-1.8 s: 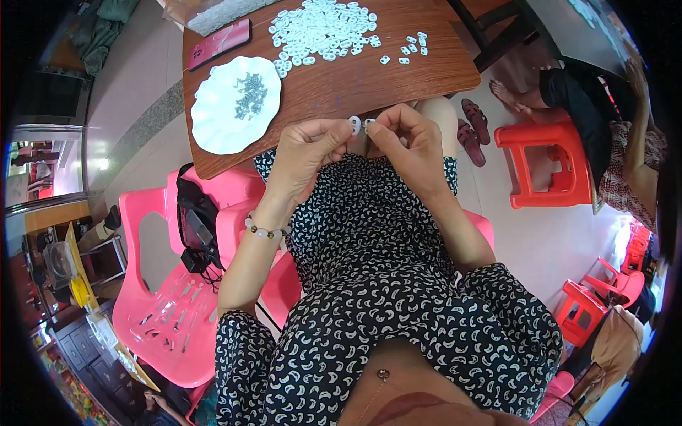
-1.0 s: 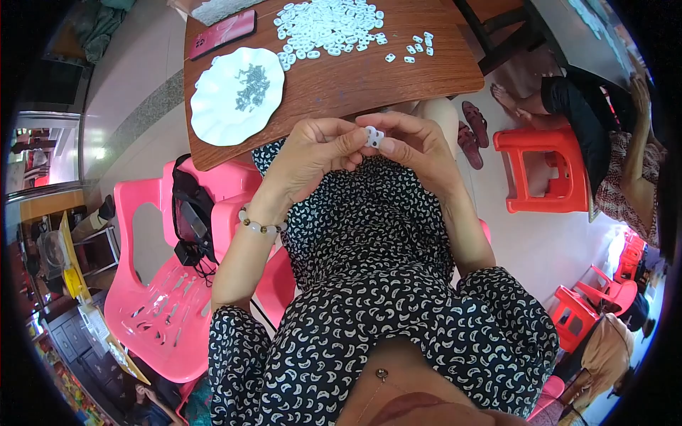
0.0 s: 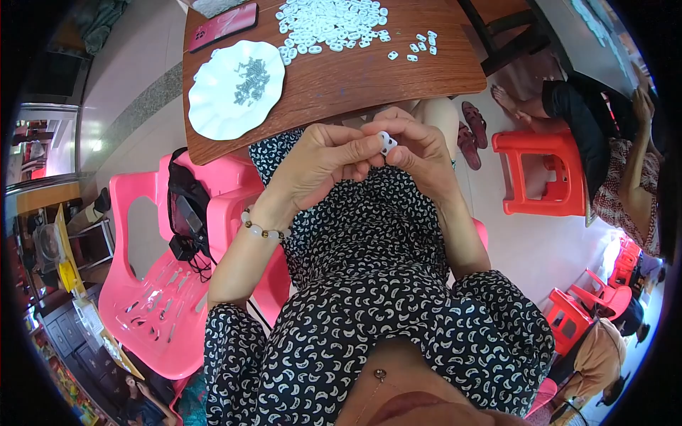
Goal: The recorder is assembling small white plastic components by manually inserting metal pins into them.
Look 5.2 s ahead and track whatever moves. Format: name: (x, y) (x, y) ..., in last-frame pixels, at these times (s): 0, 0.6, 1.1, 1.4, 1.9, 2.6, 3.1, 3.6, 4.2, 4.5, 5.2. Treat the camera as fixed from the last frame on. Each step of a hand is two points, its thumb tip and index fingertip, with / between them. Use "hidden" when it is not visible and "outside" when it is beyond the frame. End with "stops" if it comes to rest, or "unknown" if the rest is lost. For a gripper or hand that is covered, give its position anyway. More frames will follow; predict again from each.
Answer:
white oval plastic shell: (385, 141) (391, 150) (388, 157) (387, 150) (384, 125) (379, 124) (394, 36) outside hidden hidden hidden
small white two-hole plastic insert: (391, 144) (394, 152) (391, 159) (388, 151) (385, 125) (380, 124) (394, 36) outside hidden hidden hidden
left hand: (372, 139)/(381, 149) (375, 145)/(381, 157) (375, 150)/(380, 161) (372, 150)/(376, 161) (367, 119)/(378, 130) (362, 117)/(373, 126) (339, 84)/(327, 101) (339, 88)/(333, 106) stops
right hand: (389, 152)/(368, 125) (390, 163)/(365, 139) (395, 168)/(365, 143) (383, 164)/(365, 141) (397, 128)/(363, 110) (386, 126)/(362, 109) (397, 37)/(386, 29) outside (397, 32)/(399, 30) (390, 40)/(394, 34) (387, 36)/(392, 33)

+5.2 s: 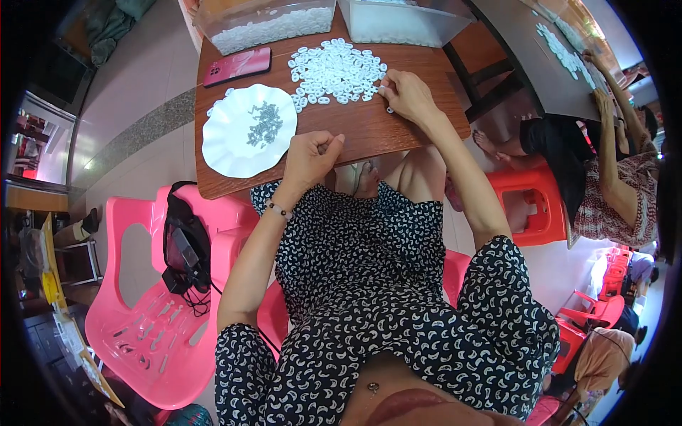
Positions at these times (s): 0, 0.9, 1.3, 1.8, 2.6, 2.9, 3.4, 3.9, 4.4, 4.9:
small white two-hole plastic insert: (380, 89) (381, 155) (378, 160) (359, 160) (360, 179) (364, 178) (372, 173) (376, 178) (377, 181) (374, 184)
left hand: (341, 139)/(334, 154) (237, 114)/(238, 111) (245, 115)/(244, 114) (307, 144)/(306, 151) (354, 178)/(357, 191) (355, 178)/(359, 185) (358, 174)/(361, 178) (356, 176)/(359, 181) (360, 183)/(359, 188) (359, 185)/(356, 190)
right hand: (384, 90)/(388, 87) (388, 153)/(390, 152) (383, 163)/(387, 160) (362, 164)/(361, 155) (363, 183)/(365, 179) (366, 182)/(368, 174) (374, 177)/(370, 172) (376, 179)/(371, 178) (374, 182)/(372, 184) (373, 186)/(373, 188)

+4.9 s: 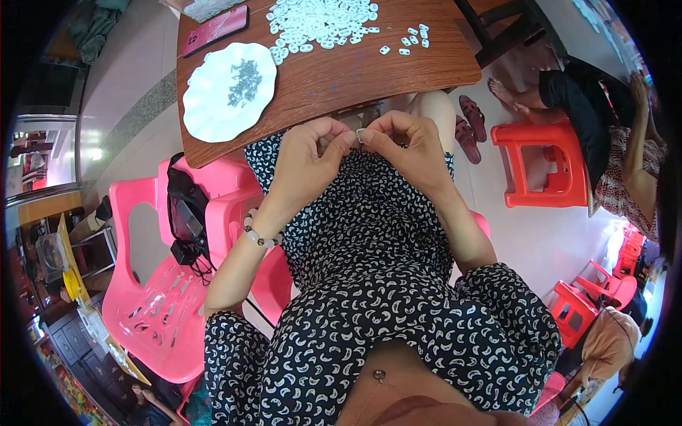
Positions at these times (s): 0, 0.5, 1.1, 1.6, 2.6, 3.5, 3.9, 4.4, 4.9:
small white two-hole plastic insert: (360, 135) (360, 137) (363, 132) (362, 132) (381, 116) (385, 117) (398, 109) (387, 123) (380, 127)
white oval plastic shell: hidden hidden hidden hidden hidden hidden (353, 85) (366, 112) (373, 120)
left hand: (350, 137)/(348, 142) (354, 138)/(351, 146) (348, 131)/(355, 142) (351, 132)/(355, 139) (338, 102)/(341, 95) (327, 49)/(322, 44) (344, 78)/(354, 88) (359, 107)/(368, 109) (370, 119)/(374, 115)
right hand: (366, 137)/(369, 139) (365, 138)/(367, 141) (367, 131)/(366, 135) (366, 132)/(367, 136) (386, 116)/(384, 122) (390, 117)/(388, 123) (402, 109)/(399, 115) (392, 122)/(391, 125) (386, 128)/(383, 131)

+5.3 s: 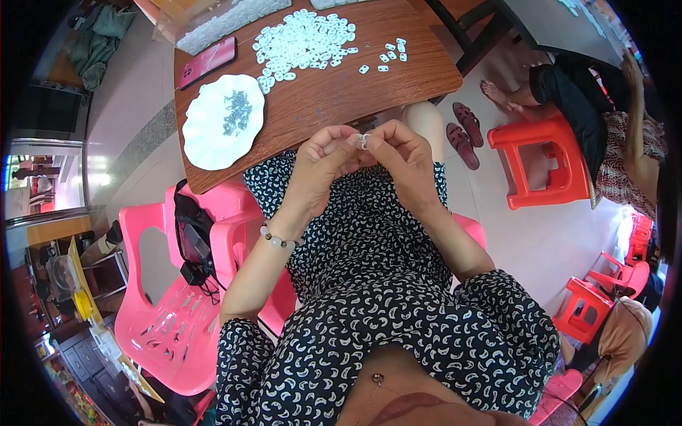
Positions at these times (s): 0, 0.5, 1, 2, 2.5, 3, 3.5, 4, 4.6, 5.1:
small white two-hole plastic insert: (364, 141) (371, 138) (372, 137) (366, 146) (362, 154) (368, 161) (368, 165) stops
white oval plastic shell: (359, 141) (363, 143) (362, 149) (354, 146) (355, 151) (362, 157) (361, 162) (365, 165) stops
left hand: (353, 141)/(357, 134) (361, 148)/(370, 148) (353, 148)/(364, 145) (344, 146)/(354, 144) (344, 151)/(353, 147) (344, 155)/(358, 155) (343, 157)/(358, 162) (353, 161)/(362, 168) (349, 165)/(359, 171) (352, 166)/(360, 174)
right hand: (369, 142)/(368, 143) (377, 138)/(373, 142) (378, 135)/(375, 141) (369, 145)/(372, 147) (365, 157)/(360, 137) (369, 171)/(347, 142) (368, 175)/(350, 148) (365, 178)/(348, 148) (361, 182)/(342, 153) (360, 179)/(346, 156)

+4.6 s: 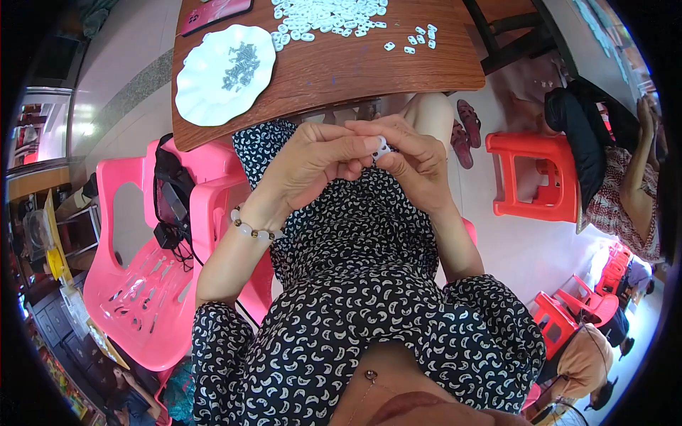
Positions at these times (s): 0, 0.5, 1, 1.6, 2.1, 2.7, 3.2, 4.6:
small white two-hole plastic insert: (384, 151) (385, 148) (385, 146) (377, 128) (392, 119) (398, 117) (386, 113) hidden
white oval plastic shell: (380, 147) (383, 145) (383, 143) (375, 128) (391, 119) (397, 117) (386, 113) hidden
left hand: (366, 140)/(373, 148) (369, 142)/(374, 152) (368, 142)/(374, 153) (362, 125)/(371, 138) (381, 115)/(389, 125) (386, 113)/(394, 123) (378, 109)/(382, 118) (338, 78)/(333, 87)
right hand: (377, 161)/(360, 126) (376, 158)/(363, 129) (373, 156)/(362, 130) (380, 135)/(358, 116) (394, 126)/(374, 102) (398, 121)/(379, 102) (387, 121)/(381, 100) (394, 48)/(395, 40)

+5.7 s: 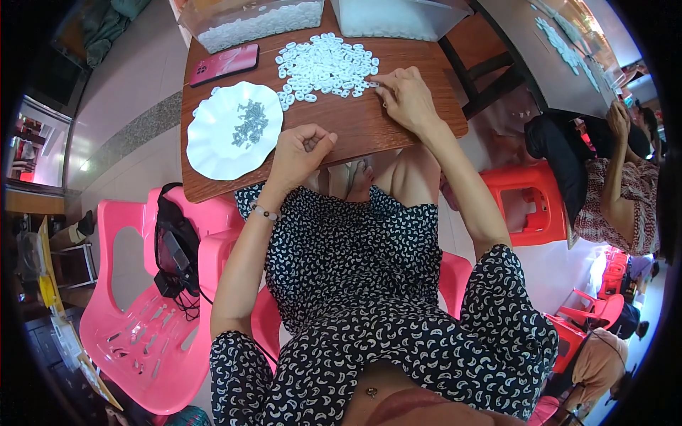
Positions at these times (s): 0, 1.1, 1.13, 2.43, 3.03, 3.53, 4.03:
small white two-hole plastic insert: (372, 84) (359, 133) (358, 134) (367, 160) (366, 163) (362, 165) (364, 180)
left hand: (334, 136)/(331, 147) (347, 143)/(347, 140) (349, 144)/(350, 141) (223, 110)/(223, 108) (236, 107)/(232, 110) (329, 154)/(330, 162) (358, 172)/(354, 191)
right hand: (381, 90)/(375, 81) (363, 132)/(366, 128) (362, 135)/(365, 130) (368, 166)/(372, 164) (369, 169)/(372, 164) (370, 166)/(364, 158) (368, 182)/(365, 173)

